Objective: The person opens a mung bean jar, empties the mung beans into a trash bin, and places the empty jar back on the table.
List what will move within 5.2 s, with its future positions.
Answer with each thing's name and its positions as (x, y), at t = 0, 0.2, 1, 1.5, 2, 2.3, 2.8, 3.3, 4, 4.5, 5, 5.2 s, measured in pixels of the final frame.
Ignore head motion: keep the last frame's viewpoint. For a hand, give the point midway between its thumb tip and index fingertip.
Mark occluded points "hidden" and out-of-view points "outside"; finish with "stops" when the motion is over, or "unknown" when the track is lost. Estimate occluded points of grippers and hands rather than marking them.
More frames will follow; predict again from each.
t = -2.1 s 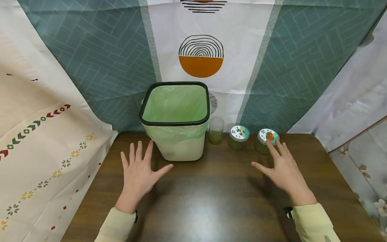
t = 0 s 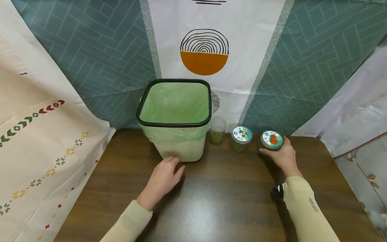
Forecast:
clear plastic mung bean jar: (268, 145) (269, 145) (266, 149) (253, 151) (240, 157) (234, 158) (232, 163) (230, 167) (230, 170) (231, 169) stops
jar lid with red fruit print: (272, 140) (272, 139) (267, 145) (250, 146) (232, 152) (227, 156) (222, 160) (219, 163) (219, 167) (219, 166) (220, 162) (221, 162)
left hand: (181, 165) (182, 165) (183, 164) (186, 160) (211, 154) (224, 157) (225, 159) (223, 163) (222, 165) (222, 163) (220, 161) (220, 161)
right hand: (271, 142) (271, 143) (267, 148) (251, 151) (237, 157) (232, 159) (228, 163) (227, 167) (226, 171) (227, 169) stops

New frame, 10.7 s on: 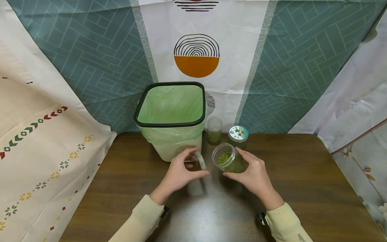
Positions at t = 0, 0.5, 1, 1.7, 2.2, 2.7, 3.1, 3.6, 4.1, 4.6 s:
clear plastic mung bean jar: (229, 159) (233, 155) (233, 154) (234, 152) (234, 152) (234, 151) (235, 149) (239, 144) (240, 144) (242, 141)
jar lid with red fruit print: (200, 162) (192, 167) (190, 170) (186, 174) (185, 175) stops
left hand: (201, 160) (192, 166) (189, 169) (185, 174) (182, 179) (180, 179) (178, 177) (141, 152) (125, 106) (137, 101)
right hand: (229, 161) (232, 157) (232, 157) (234, 155) (234, 154) (234, 153) (235, 153) (239, 147) (240, 148) (243, 143)

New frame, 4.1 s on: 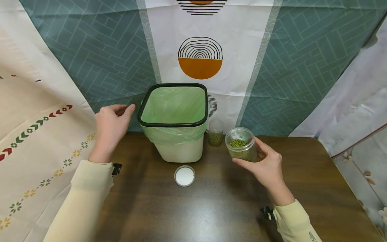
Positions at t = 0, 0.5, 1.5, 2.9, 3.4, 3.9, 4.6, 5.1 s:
clear plastic mung bean jar: (242, 145) (244, 142) (235, 96) (210, 87) stops
left hand: (129, 106) (141, 101) (136, 109) (135, 105) stops
right hand: (242, 149) (244, 144) (234, 100) (212, 87) (213, 84) (213, 83) unknown

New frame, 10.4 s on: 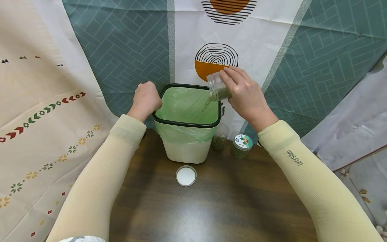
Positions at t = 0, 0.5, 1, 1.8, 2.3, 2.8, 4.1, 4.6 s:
clear plastic mung bean jar: (221, 86) (219, 84) (219, 85) (218, 87) (218, 88) (218, 88) (213, 89) (214, 90)
right hand: (222, 83) (221, 81) (221, 79) (220, 82) (220, 80) (221, 78) (213, 82) (215, 85)

